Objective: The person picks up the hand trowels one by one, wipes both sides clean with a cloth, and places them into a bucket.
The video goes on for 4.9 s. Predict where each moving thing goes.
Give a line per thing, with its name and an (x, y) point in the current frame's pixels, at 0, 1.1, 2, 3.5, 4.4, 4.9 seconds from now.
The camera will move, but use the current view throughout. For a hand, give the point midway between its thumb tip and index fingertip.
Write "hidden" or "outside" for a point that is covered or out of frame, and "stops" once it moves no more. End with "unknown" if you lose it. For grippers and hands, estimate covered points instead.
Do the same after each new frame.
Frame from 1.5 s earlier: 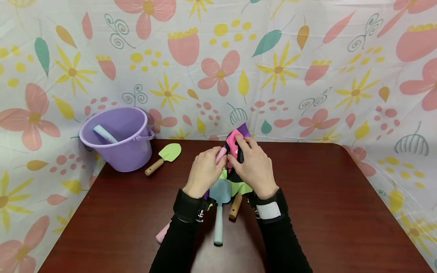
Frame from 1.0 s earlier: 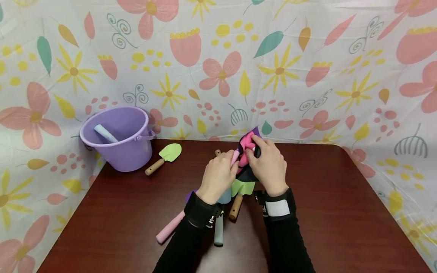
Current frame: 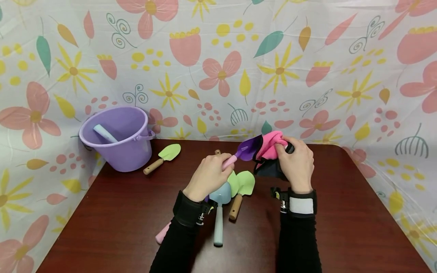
pink and dark gray cloth: (272, 152) (252, 157) (270, 153) (241, 150) (269, 142) (271, 142)
left hand: (238, 164) (240, 164) (237, 165) (237, 156) (240, 156) (243, 155)
right hand: (286, 139) (261, 145) (284, 138) (248, 148) (278, 137) (277, 137)

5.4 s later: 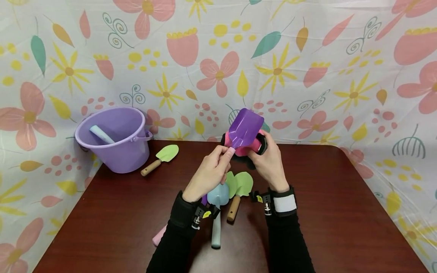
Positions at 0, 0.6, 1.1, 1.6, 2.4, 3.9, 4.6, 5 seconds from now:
purple square scoop trowel with pink handle: (236, 144) (239, 148) (234, 150) (227, 147) (228, 141) (237, 154) stops
pink and dark gray cloth: (250, 146) (247, 153) (268, 141) (267, 139) (250, 145) (272, 135) (271, 136) (262, 138)
left hand: (240, 155) (242, 160) (235, 162) (229, 159) (231, 152) (237, 167) stops
right hand: (258, 139) (262, 142) (277, 137) (279, 137) (258, 140) (286, 136) (285, 137) (271, 139)

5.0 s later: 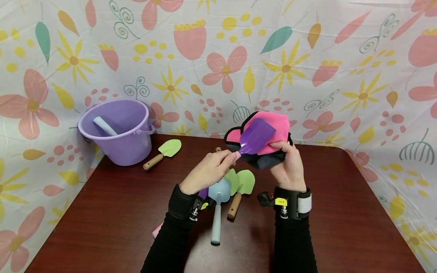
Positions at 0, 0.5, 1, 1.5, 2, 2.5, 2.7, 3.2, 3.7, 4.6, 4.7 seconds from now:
purple square scoop trowel with pink handle: (242, 151) (249, 154) (240, 143) (236, 144) (244, 155) (249, 164) (248, 164) (243, 161) (237, 154) (190, 126) hidden
pink and dark gray cloth: (269, 136) (244, 144) (250, 153) (261, 146) (274, 139) (271, 135) (277, 134) (293, 136) (308, 137) (304, 149) hidden
left hand: (242, 163) (248, 165) (241, 154) (238, 156) (244, 166) (248, 173) (247, 173) (239, 170) (235, 165) (191, 135) unknown
right hand: (279, 139) (275, 150) (263, 148) (273, 142) (285, 139) (292, 143) (296, 143) (311, 141) (323, 137) (315, 145) unknown

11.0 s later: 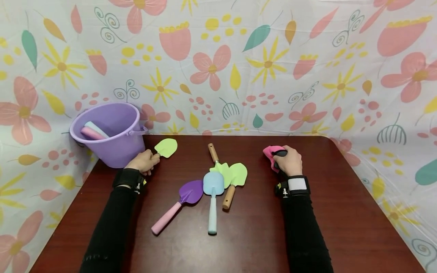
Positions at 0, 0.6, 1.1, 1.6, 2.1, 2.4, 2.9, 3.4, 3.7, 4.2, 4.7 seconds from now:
pink and dark gray cloth: (277, 156) (283, 138) (268, 134) (243, 134) (230, 137) (229, 137) (236, 136) (248, 133) (254, 132) (260, 132) (241, 143)
light green trowel with wooden handle: (159, 153) (177, 142) (204, 143) (217, 141) (220, 143) (220, 144) (223, 143) (223, 145) (222, 145) (217, 141) (214, 140)
left hand: (163, 161) (181, 149) (207, 150) (222, 151) (227, 149) (227, 148) (228, 152) (227, 154) (227, 152) (222, 148) (220, 146)
right hand: (285, 152) (290, 133) (274, 128) (252, 134) (239, 138) (237, 138) (244, 135) (255, 131) (263, 130) (266, 131) (249, 144)

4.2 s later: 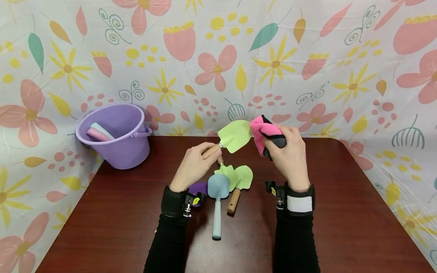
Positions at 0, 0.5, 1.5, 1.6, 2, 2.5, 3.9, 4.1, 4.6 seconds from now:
pink and dark gray cloth: (266, 135) (247, 146) (250, 140) (253, 139) (261, 136) (273, 134) (253, 135) (261, 133) (278, 131)
light green trowel with wooden handle: (222, 144) (219, 142) (229, 146) (230, 146) (231, 146) (235, 148) (238, 147) (241, 149) (237, 148)
left hand: (227, 151) (225, 149) (235, 154) (235, 154) (236, 152) (240, 154) (243, 156) (245, 158) (242, 153)
right hand: (273, 134) (255, 147) (257, 138) (259, 137) (268, 133) (279, 132) (254, 137) (261, 134) (283, 125)

